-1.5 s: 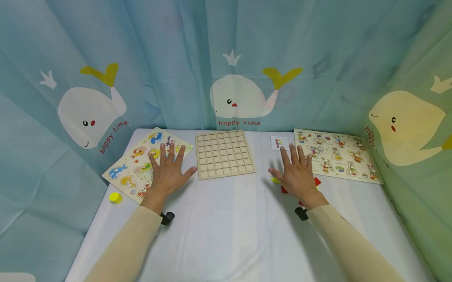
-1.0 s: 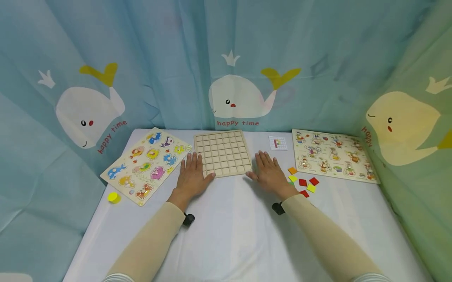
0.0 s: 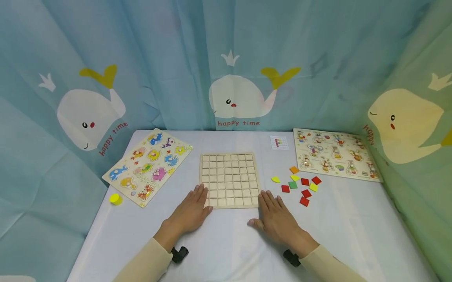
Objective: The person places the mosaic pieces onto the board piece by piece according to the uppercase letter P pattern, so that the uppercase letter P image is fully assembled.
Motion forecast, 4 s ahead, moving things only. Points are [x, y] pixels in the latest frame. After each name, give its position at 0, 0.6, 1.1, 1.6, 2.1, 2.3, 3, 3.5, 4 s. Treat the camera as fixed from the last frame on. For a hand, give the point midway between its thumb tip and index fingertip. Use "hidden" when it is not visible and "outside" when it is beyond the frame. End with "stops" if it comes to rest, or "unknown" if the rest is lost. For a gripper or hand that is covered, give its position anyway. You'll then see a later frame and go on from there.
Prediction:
left hand: [217, 198] [213, 192] stops
right hand: [263, 208] [267, 213] [269, 206] [269, 206] [271, 201] [277, 193] [285, 179] [285, 174] [283, 177]

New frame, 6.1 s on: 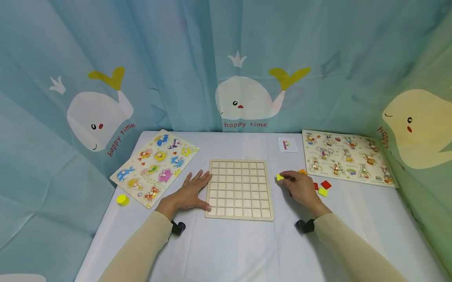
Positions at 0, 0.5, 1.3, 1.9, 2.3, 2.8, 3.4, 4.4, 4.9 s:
yellow mosaic tile: [280, 178] [266, 168] [247, 171] stops
right hand: [290, 178] [276, 169] [256, 173] [255, 173] [255, 173] [258, 170] [282, 167] [328, 197] [327, 201]

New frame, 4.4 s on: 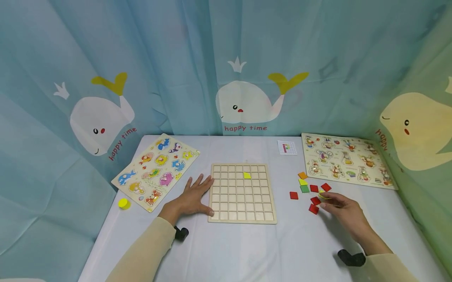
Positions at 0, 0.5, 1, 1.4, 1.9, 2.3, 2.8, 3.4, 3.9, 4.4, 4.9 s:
orange mosaic tile: [302, 175] [302, 175] [302, 175] [302, 175] [296, 172] [284, 171] [282, 171] [272, 165] [253, 166] [243, 170] [240, 174]
right hand: [328, 199] [327, 203] [321, 177] [313, 173] [305, 174] [293, 173] [292, 171] [283, 164] [264, 164] [253, 171] [250, 174]

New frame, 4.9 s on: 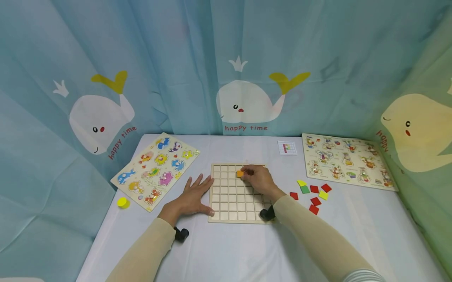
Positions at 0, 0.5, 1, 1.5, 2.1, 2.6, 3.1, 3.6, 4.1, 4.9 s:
red mosaic tile: [294, 196] [294, 196] [294, 196] [294, 196] [294, 196] [294, 196] [294, 196] [294, 196] [294, 195] [288, 177]
right hand: [250, 174] [250, 175] [249, 175] [250, 173] [264, 164] [284, 168] [302, 181] [304, 196] [304, 198] [297, 178]

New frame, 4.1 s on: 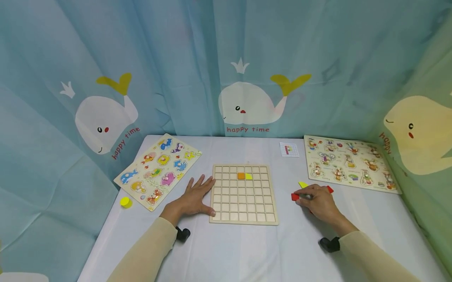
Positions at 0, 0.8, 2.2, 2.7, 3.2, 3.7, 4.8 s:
red mosaic tile: [295, 197] [290, 178] [249, 167] [239, 169] [235, 173] [233, 175] [233, 176]
right hand: [305, 199] [299, 179] [259, 167] [248, 169] [244, 173] stops

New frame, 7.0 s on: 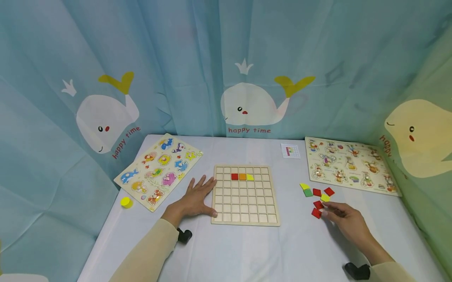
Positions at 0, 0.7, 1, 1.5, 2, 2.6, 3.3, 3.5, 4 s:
red mosaic tile: [316, 213] [313, 211] [302, 207] [288, 200] [286, 195] [275, 181] [258, 177] [251, 178] [240, 179]
red mosaic tile: [319, 205] [317, 203] [312, 197] [299, 191] hidden hidden [300, 192] stops
right hand: [332, 208] [326, 213] [313, 209] [297, 201] [295, 196] [286, 180] [268, 178] [261, 178] [250, 179]

